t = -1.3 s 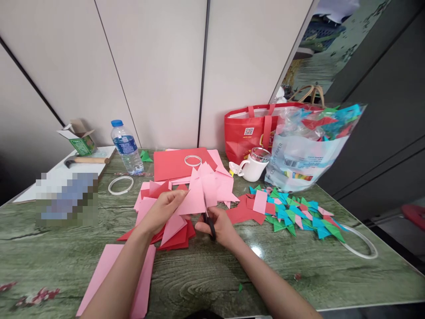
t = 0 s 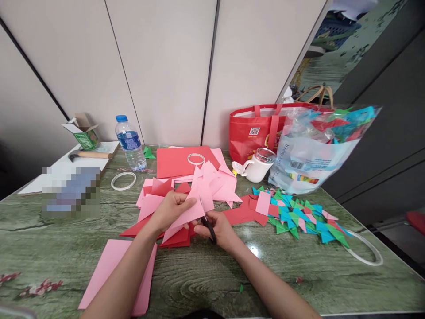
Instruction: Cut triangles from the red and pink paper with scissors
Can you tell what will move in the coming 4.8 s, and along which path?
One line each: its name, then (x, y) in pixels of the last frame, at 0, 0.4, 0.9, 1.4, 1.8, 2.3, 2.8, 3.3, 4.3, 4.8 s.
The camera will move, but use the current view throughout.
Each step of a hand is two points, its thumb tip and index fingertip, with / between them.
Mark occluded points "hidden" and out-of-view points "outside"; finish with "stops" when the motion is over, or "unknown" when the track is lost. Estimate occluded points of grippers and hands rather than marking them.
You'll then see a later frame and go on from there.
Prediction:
pink paper triangle: (187, 217) (190, 217) (191, 217) (190, 218) (186, 214) (184, 204) (182, 211) (192, 220) (195, 222) (195, 223)
left hand: (199, 201)/(198, 216) (201, 204)/(191, 217) (200, 197)/(188, 211) (199, 197)/(187, 210) (195, 191)/(185, 206) (190, 191)/(181, 205) (191, 194)/(188, 207) (202, 201)/(195, 216) stops
right hand: (194, 230)/(198, 227) (194, 235)/(196, 224) (194, 235)/(195, 227) (192, 234)/(194, 228) (191, 236)/(199, 221) (212, 234)/(201, 212) (202, 238)/(193, 206) (199, 245)/(193, 216) (194, 240)/(196, 223) (192, 239)/(196, 225)

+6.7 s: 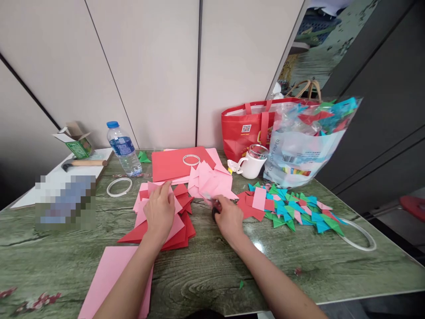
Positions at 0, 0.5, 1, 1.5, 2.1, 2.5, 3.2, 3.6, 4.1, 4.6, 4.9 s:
black-handled scissors: (214, 206) (234, 195) (228, 200) (192, 244) (153, 256) (147, 259) (240, 197) (215, 215) stops
pink paper triangle: (175, 222) (166, 209) (166, 209) (166, 209) (166, 209) (166, 209) (166, 209) hidden hidden hidden hidden
folded pink paper sheet: (214, 183) (213, 185) (204, 180) (184, 174) (164, 143) (158, 150) (221, 181) (206, 159) (216, 176) stops
left hand: (169, 194)/(169, 182) (186, 195)/(190, 191) (202, 200)/(207, 205) (176, 181)/(176, 181) (158, 154)/(156, 152) (156, 159)/(155, 156) (214, 188)/(215, 190) (194, 169)/(194, 184) (206, 184)/(205, 202) (210, 192)/(203, 201) (209, 191)/(201, 201)
right hand: (220, 211)/(214, 201) (237, 198)/(237, 189) (217, 196)/(224, 195) (178, 251)/(179, 236) (144, 268)/(144, 250) (135, 278)/(138, 258) (229, 189)/(237, 188) (202, 219)/(203, 204) (206, 218)/(203, 208) stops

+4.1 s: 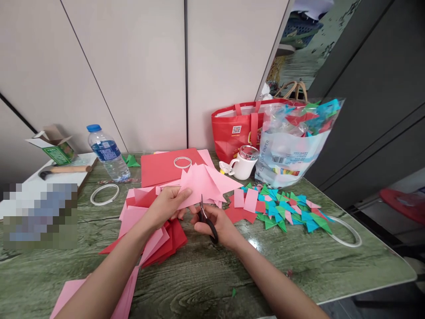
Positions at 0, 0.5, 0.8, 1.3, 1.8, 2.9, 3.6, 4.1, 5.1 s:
left hand: (195, 191)/(194, 210) (199, 199)/(192, 209) (198, 198)/(190, 210) (196, 199)/(191, 211) (195, 199)/(195, 211) (196, 197)/(195, 211) (195, 194)/(193, 212) (193, 192)/(192, 210) (196, 195)/(195, 215)

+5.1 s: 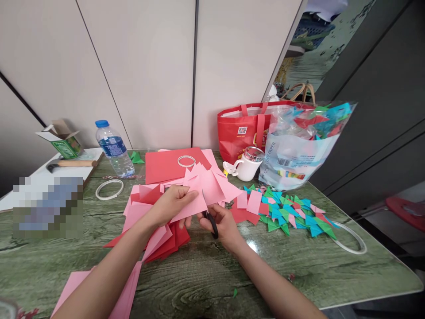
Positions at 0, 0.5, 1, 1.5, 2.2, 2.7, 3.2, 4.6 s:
left hand: (202, 193)/(199, 213) (200, 190)/(199, 209) (204, 193)/(198, 209) (205, 192)/(198, 207) (199, 186)/(188, 203) (198, 189)/(183, 201) stops

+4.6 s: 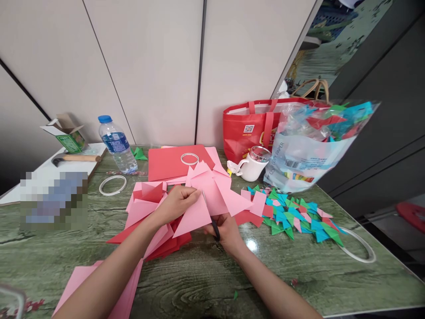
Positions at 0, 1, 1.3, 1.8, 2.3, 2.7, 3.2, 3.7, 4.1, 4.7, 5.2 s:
black-handled scissors: (215, 228) (216, 228) (216, 225) (216, 225) (215, 226) (215, 224) (215, 226) (204, 226) (230, 203) (221, 211) (220, 211)
folded pink paper sheet: (212, 197) (211, 201) (212, 202) (213, 201) (214, 200) (216, 200) (217, 201) (217, 216) (217, 216) (212, 223) (211, 230)
pink paper triangle: hidden hidden hidden hidden hidden hidden (197, 229) (172, 214) stops
left hand: (203, 192)/(186, 203) (202, 194)/(189, 205) (201, 194)/(187, 204) (201, 195)/(187, 205) (200, 195)/(188, 206) (203, 196)/(190, 209) (201, 196)/(190, 208) (188, 194)/(181, 201) (199, 199)/(205, 196) (208, 219)/(207, 227) (206, 216)/(209, 219)
right hand: (199, 226)/(205, 221) (201, 227)/(203, 212) (202, 227)/(202, 209) (201, 229)/(204, 207) (201, 228)/(204, 219) (200, 227)/(202, 213) (200, 229)/(199, 213) (195, 235)/(200, 221) (224, 206)/(229, 194) (227, 217)/(222, 202) (225, 216)/(220, 201)

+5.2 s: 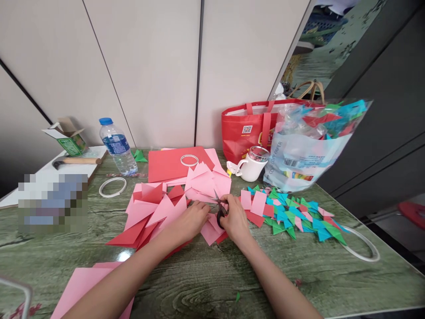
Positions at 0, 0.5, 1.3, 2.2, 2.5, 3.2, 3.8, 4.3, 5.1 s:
black-handled scissors: (220, 211) (220, 209) (226, 203) (210, 216) stops
folded pink paper sheet: (211, 228) (211, 227) (200, 179) stops
left hand: (207, 216)/(210, 219) (204, 217)/(205, 219) (206, 191)/(199, 195) (208, 192)/(202, 195) (205, 189)/(203, 194) (207, 192)/(201, 195) stops
right hand: (225, 216)/(220, 201) (223, 211)/(221, 199) (214, 207)/(219, 193) (199, 225)/(199, 212) (200, 224)/(201, 214) (199, 227)/(201, 216) (199, 227)/(199, 211) (198, 227)/(200, 213) (199, 224)/(202, 216)

